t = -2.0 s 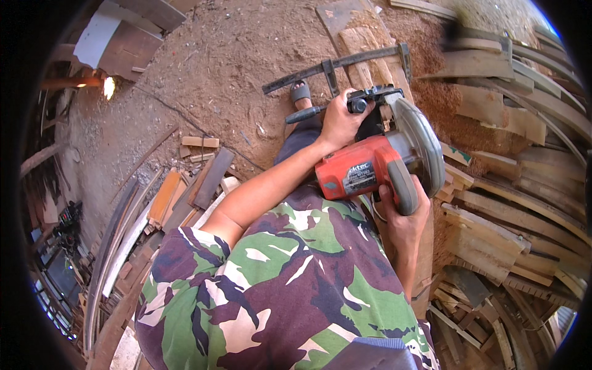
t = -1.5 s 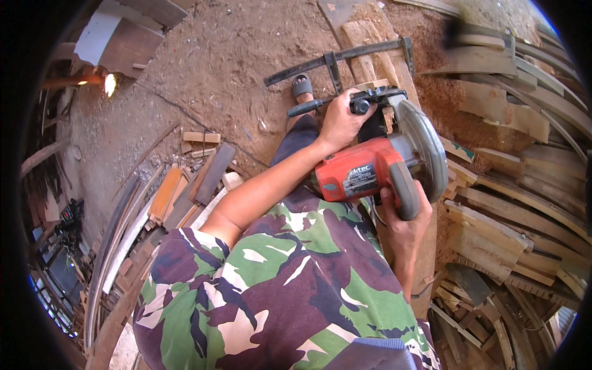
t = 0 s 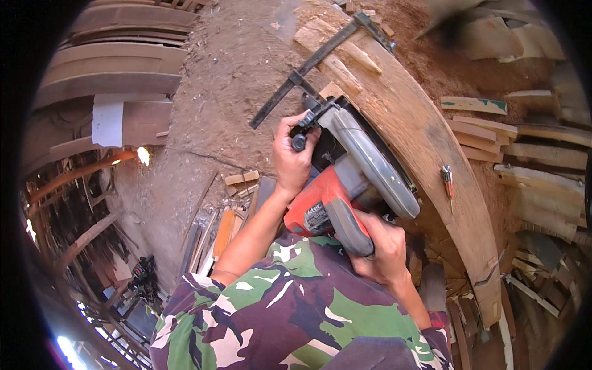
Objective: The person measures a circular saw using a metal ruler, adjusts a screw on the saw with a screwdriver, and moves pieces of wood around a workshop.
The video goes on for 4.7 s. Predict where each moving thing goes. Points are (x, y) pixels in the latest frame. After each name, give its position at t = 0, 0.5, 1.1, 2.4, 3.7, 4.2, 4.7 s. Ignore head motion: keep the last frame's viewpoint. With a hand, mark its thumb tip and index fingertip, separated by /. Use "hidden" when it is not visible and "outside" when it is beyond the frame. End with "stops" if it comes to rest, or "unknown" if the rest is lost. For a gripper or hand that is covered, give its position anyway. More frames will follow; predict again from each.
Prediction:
red and grey circular saw: (350, 176) (350, 175) (365, 168) (359, 170) (347, 176) (346, 175) (344, 172)
left hand: (318, 129)/(308, 118) (324, 128)/(316, 115) (334, 122)/(326, 109) (311, 123)/(305, 110) (299, 128)/(291, 115) (298, 128)/(290, 114) (294, 125)/(288, 112)
right hand: (345, 237)/(349, 213) (354, 234)/(356, 211) (366, 222)/(373, 207) (347, 238)/(351, 208) (337, 237)/(341, 214) (335, 238)/(338, 212) (335, 239)/(337, 209)

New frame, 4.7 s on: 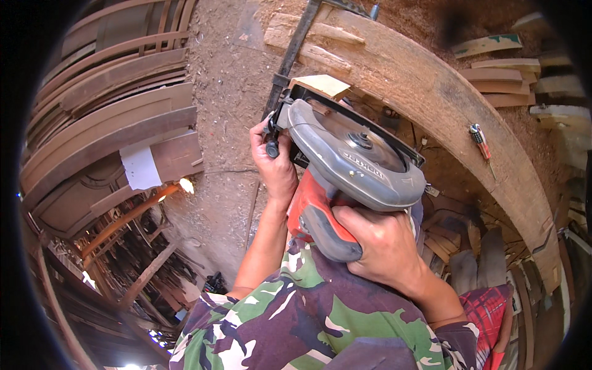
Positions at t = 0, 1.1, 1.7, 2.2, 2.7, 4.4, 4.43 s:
red and grey circular saw: (344, 168) (409, 175) (465, 177) (457, 105) (469, 108) (463, 123) (462, 123)
screwdriver with flag-patterned handle: (484, 148) (484, 148) (484, 148) (484, 148) (484, 148) (434, 201) (432, 201)
left hand: (285, 132)/(274, 121) (368, 115)/(358, 80) (393, 154)/(405, 121) (333, 155)/(349, 132) (448, 159)/(497, 157) (448, 144)/(463, 112) (448, 144)/(463, 112)
right hand: (346, 245)/(336, 215) (383, 242)/(402, 224) (447, 182)/(468, 175) (413, 115)/(423, 101) (413, 138)/(431, 128) (441, 181)/(430, 177) (440, 181)/(429, 177)

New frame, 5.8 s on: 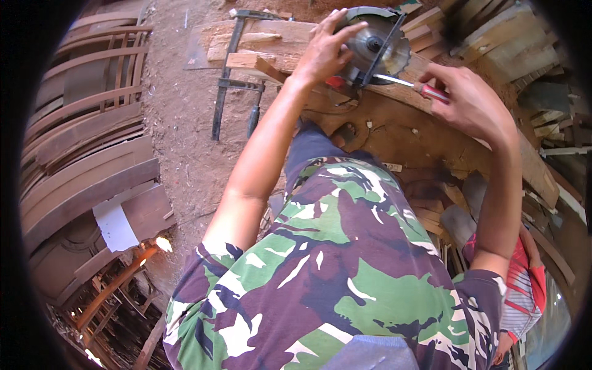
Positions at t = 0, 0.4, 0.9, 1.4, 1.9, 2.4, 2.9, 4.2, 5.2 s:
red and grey circular saw: (370, 48) (358, 50) stops
screwdriver with flag-patterned handle: (420, 88) (384, 105) (372, 99) (364, 97) (357, 95) (357, 97) (349, 91) hidden hidden
left hand: (353, 49)/(368, 27) (324, 42)/(340, 10) (333, 44)/(311, 17) (331, 43)/(313, 15) (331, 42)/(315, 15) (329, 41)/(313, 14) (333, 41)/(314, 17) (338, 42)/(319, 14) (319, 72)/(322, 77)
right hand: (436, 100)/(425, 83) (393, 120)/(389, 102) (380, 110)/(377, 94) (372, 110)/(372, 76) (365, 110)/(358, 86) (363, 112)/(359, 88) (362, 110)/(351, 84) (379, 91)/(348, 58) (373, 101)/(343, 64)

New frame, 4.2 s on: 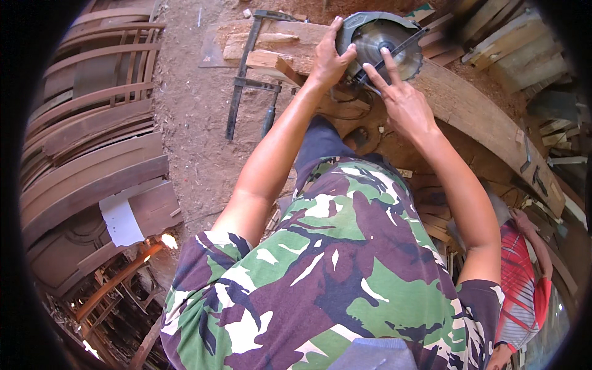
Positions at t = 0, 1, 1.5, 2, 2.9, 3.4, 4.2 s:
left hand: (356, 45)/(337, 17) (337, 75)/(339, 80) (335, 72)/(339, 79) (334, 70)/(344, 79) (337, 77)/(343, 93) (328, 73)/(326, 77) (382, 58)/(394, 42)
right hand: (396, 96)/(366, 62) (389, 106)/(361, 68) (387, 106)/(360, 66) (386, 110)/(362, 65) (387, 110)/(363, 66) (383, 101)/(360, 68) (437, 123)/(437, 117)

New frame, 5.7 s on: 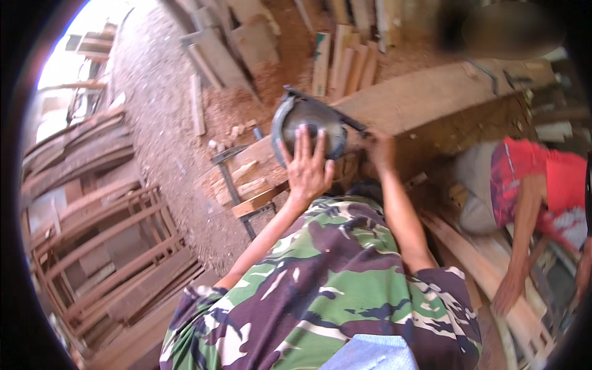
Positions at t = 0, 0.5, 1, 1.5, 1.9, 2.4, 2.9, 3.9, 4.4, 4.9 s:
red and grey circular saw: (313, 131) (312, 128) (305, 123) (303, 137) (304, 136) (300, 138) (305, 136) (309, 136) (307, 135) (303, 133)
screwdriver with flag-patterned handle: hidden (397, 113) (412, 96) (423, 110) stops
L-shaped metal ruler (try square): (487, 75) (487, 75) (487, 75) (487, 75) (487, 75) (477, 67) (459, 59) (334, 57) (359, 60) (296, 77)
left hand: (330, 161)/(320, 131) (335, 153)/(323, 128) (315, 144)/(301, 123) (312, 151)/(299, 130) (311, 155)/(303, 131) (306, 146)/(296, 126) (304, 140)/(299, 121) (310, 129)/(295, 107) (315, 122)/(303, 99) (311, 118)/(298, 98)
right hand: (360, 142)/(361, 129) (394, 126)/(397, 112) (410, 105)/(412, 94) (448, 93)/(456, 88) (480, 91)/(489, 92) (491, 86)/(489, 89) (475, 72)/(469, 68) (372, 79)/(376, 60) (380, 89)/(386, 76) (342, 120)/(336, 101)

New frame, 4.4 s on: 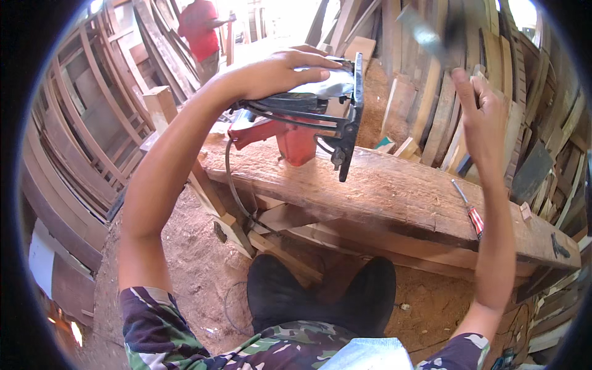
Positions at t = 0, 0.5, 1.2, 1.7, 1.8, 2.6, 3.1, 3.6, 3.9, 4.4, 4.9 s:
red and grey circular saw: (303, 111) (301, 110) (295, 114) (294, 115) (293, 116) (293, 117) (293, 118) (299, 113) (300, 112) (290, 118) (288, 121)
L-shaped metal ruler (try square): (433, 44) (354, 20) (403, 83) (397, 86) (397, 86) (400, 82) (402, 82) (399, 85) (396, 88) (400, 88) (407, 90)
left hand: (330, 78)/(340, 61) (331, 72)/(335, 60) (325, 79)/(335, 73) (327, 88)/(336, 74) (328, 89)/(337, 73) (332, 103)/(344, 85) (326, 96)/(340, 87) (317, 88)/(333, 77) (316, 103)/(338, 78) (328, 98)/(339, 76) (333, 104)/(345, 81)
right hand: (452, 71)/(460, 100) (376, 36)/(379, 70) (414, 85)/(445, 98) (408, 88)/(443, 97) (408, 88)/(444, 97) (411, 86)/(446, 95) (410, 86)/(448, 98) (409, 87)/(447, 102) (408, 89)/(446, 107) (414, 90)/(454, 112) (417, 92)/(455, 113)

